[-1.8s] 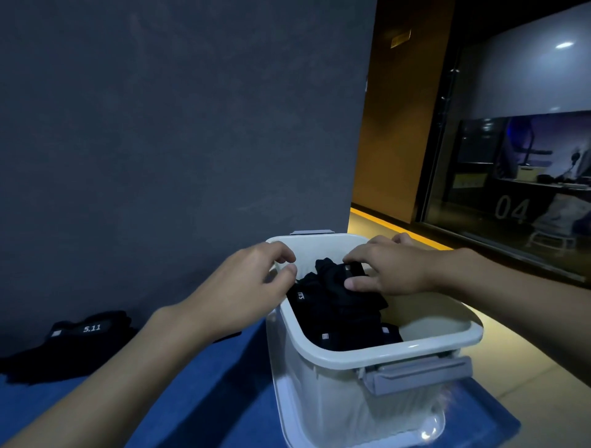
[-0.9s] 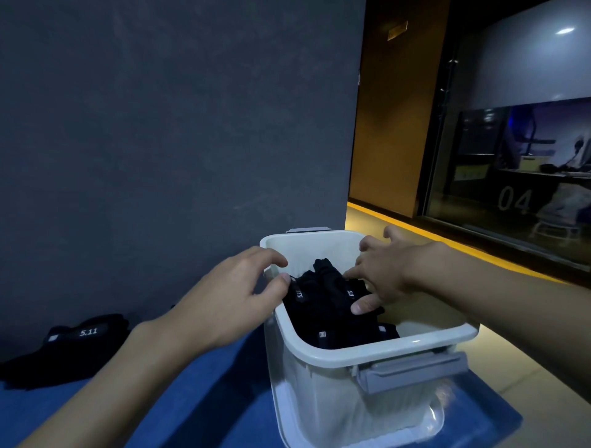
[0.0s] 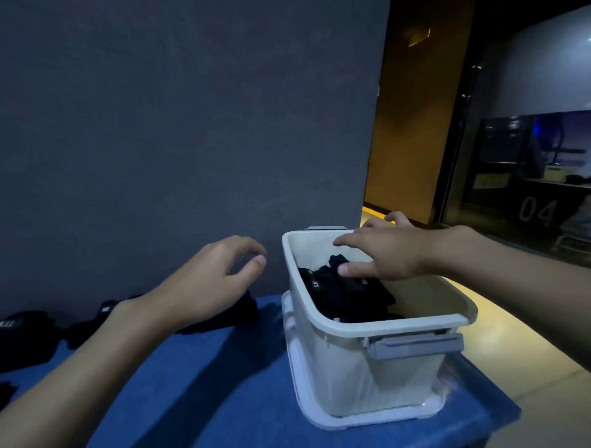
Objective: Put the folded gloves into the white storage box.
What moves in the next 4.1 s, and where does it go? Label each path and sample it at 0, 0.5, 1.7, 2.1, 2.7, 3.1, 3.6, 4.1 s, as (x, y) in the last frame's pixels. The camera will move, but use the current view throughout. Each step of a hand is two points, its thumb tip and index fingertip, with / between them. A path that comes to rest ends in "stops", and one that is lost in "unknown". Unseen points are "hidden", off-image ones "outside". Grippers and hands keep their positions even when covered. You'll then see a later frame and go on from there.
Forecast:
folded black 5.11 gloves: (94, 325) (94, 325) (124, 332) (103, 305) (160, 240) (316, 227) (365, 277) (342, 304)
left hand: (263, 255)/(270, 256) (97, 330)/(107, 318) (77, 347)/(88, 330) (64, 313)/(46, 279) (136, 222)/(112, 193) (293, 192)/(277, 159) (312, 252)/(309, 235) (305, 280)/(309, 264)
right hand: (336, 265)/(333, 241) (171, 296)/(184, 278) (111, 337)/(127, 317) (101, 307)/(111, 286) (155, 242)/(171, 217) (313, 202)/(307, 183) (354, 258)/(348, 231) (333, 304)/(322, 282)

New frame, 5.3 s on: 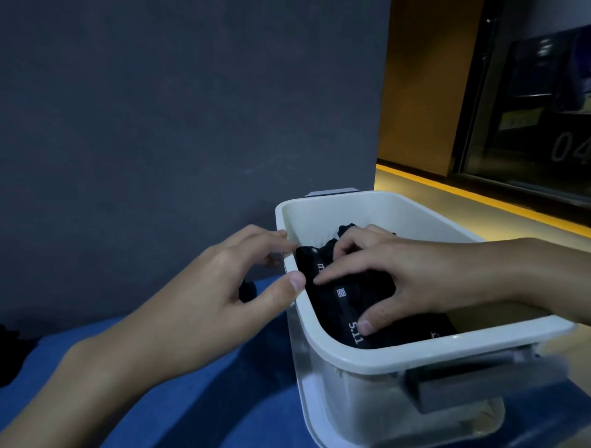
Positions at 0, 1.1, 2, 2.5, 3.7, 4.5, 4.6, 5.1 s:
folded black 5.11 gloves: (356, 312) (359, 299) stops
folded black 5.11 gloves: (247, 291) (247, 291) (226, 294) (193, 331) (121, 267) (361, 217) (381, 220) (426, 277)
left hand: (296, 277)/(305, 248) (203, 281)/(213, 265) (168, 342)/(172, 304) (154, 335)/(146, 312) (48, 264)/outside (343, 154)/(300, 97) (350, 171)/(315, 117) (311, 253)/(312, 234)
right hand: (353, 332)/(308, 279) (304, 256)/(298, 249) (205, 301)/(232, 259) (176, 328)/(196, 321) (118, 275)/(116, 216) (369, 187)/(344, 124) (392, 198)/(365, 140) (419, 265)/(399, 246)

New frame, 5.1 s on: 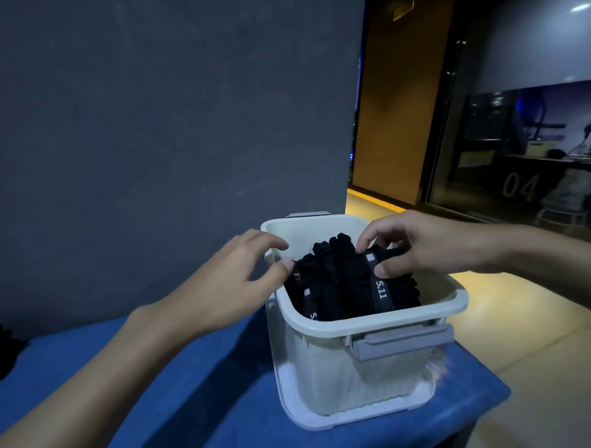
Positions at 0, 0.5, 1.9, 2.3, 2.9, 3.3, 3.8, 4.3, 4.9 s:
folded black 5.11 gloves: (374, 280) (373, 294) (373, 297) (378, 299) stops
left hand: (290, 259)/(291, 247) (288, 259)/(293, 248) (277, 259)/(286, 250) (113, 285)/(129, 269) outside outside outside outside outside
right hand: (369, 272)/(355, 256) (370, 299)/(361, 284) (367, 290)/(349, 273) (236, 270)/(223, 266) outside outside outside outside outside

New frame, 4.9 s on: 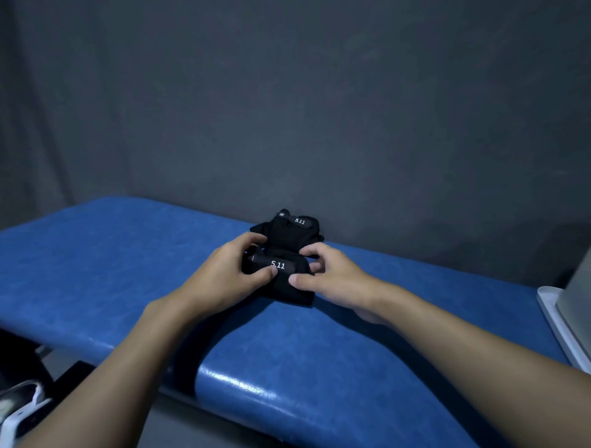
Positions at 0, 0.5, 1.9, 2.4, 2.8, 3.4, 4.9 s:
folded black 5.11 gloves: (280, 278) (335, 257) outside outside outside outside hidden
left hand: (276, 267)/(269, 237) (313, 252)/(304, 220) outside outside outside outside (269, 227)/(258, 216)
right hand: (288, 278)/(295, 253) (335, 257)/(330, 229) outside outside outside outside (306, 229)/(320, 213)

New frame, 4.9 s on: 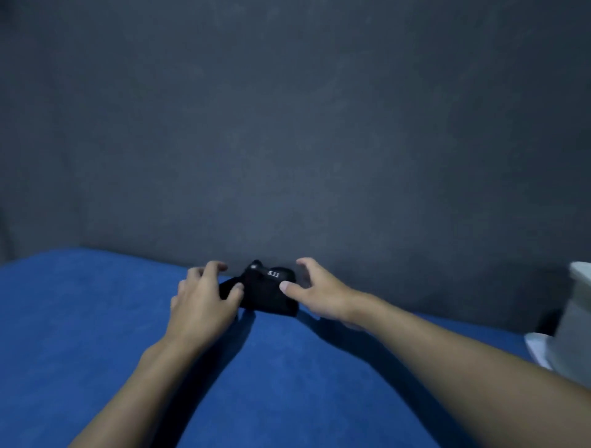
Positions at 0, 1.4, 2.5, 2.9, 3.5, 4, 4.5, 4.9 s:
folded black 5.11 gloves: (264, 289) (545, 267) outside outside outside outside outside outside
left hand: (238, 284)/(226, 270) (538, 226)/(533, 174) outside outside outside outside outside outside
right hand: (279, 286)/(295, 263) (548, 229)/(507, 208) outside outside outside outside outside outside

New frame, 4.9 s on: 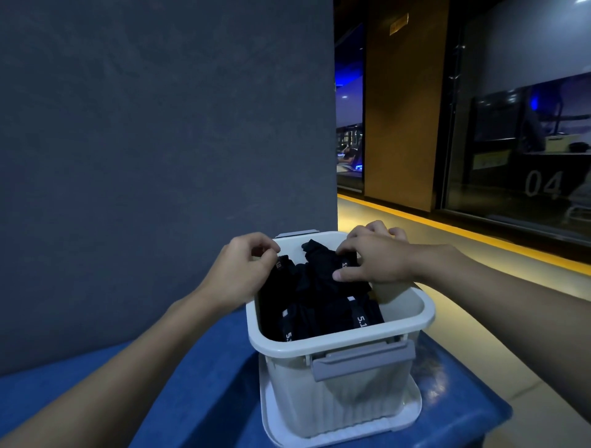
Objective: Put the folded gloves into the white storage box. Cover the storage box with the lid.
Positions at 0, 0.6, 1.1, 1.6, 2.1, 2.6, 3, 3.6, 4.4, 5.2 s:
folded black 5.11 gloves: (332, 268) (157, 299) (157, 299) (157, 299) (157, 299) (157, 299) (157, 299) (157, 299) hidden hidden
white storage box: (338, 334) (336, 334) (240, 339) (86, 406) (36, 439) outside stops
white plastic box lid: (337, 397) (337, 397) (337, 397) (337, 397) (337, 397) (337, 397) (356, 388) (436, 383) (300, 281) (127, 327)
left hand: (270, 250)/(281, 255) (245, 254)/(265, 258) (131, 259)/(172, 270) outside/(20, 346) outside/(26, 356) outside/(88, 387) outside (399, 340)/(384, 300) (227, 216)/(210, 79) (59, 419)/(97, 349)
right hand: (329, 271)/(335, 250) (336, 268)/(339, 237) (250, 264)/(265, 228) (134, 295)/(159, 260) (178, 302)/(188, 279) (276, 433)/(279, 435) outside (495, 394)/(548, 413) unknown

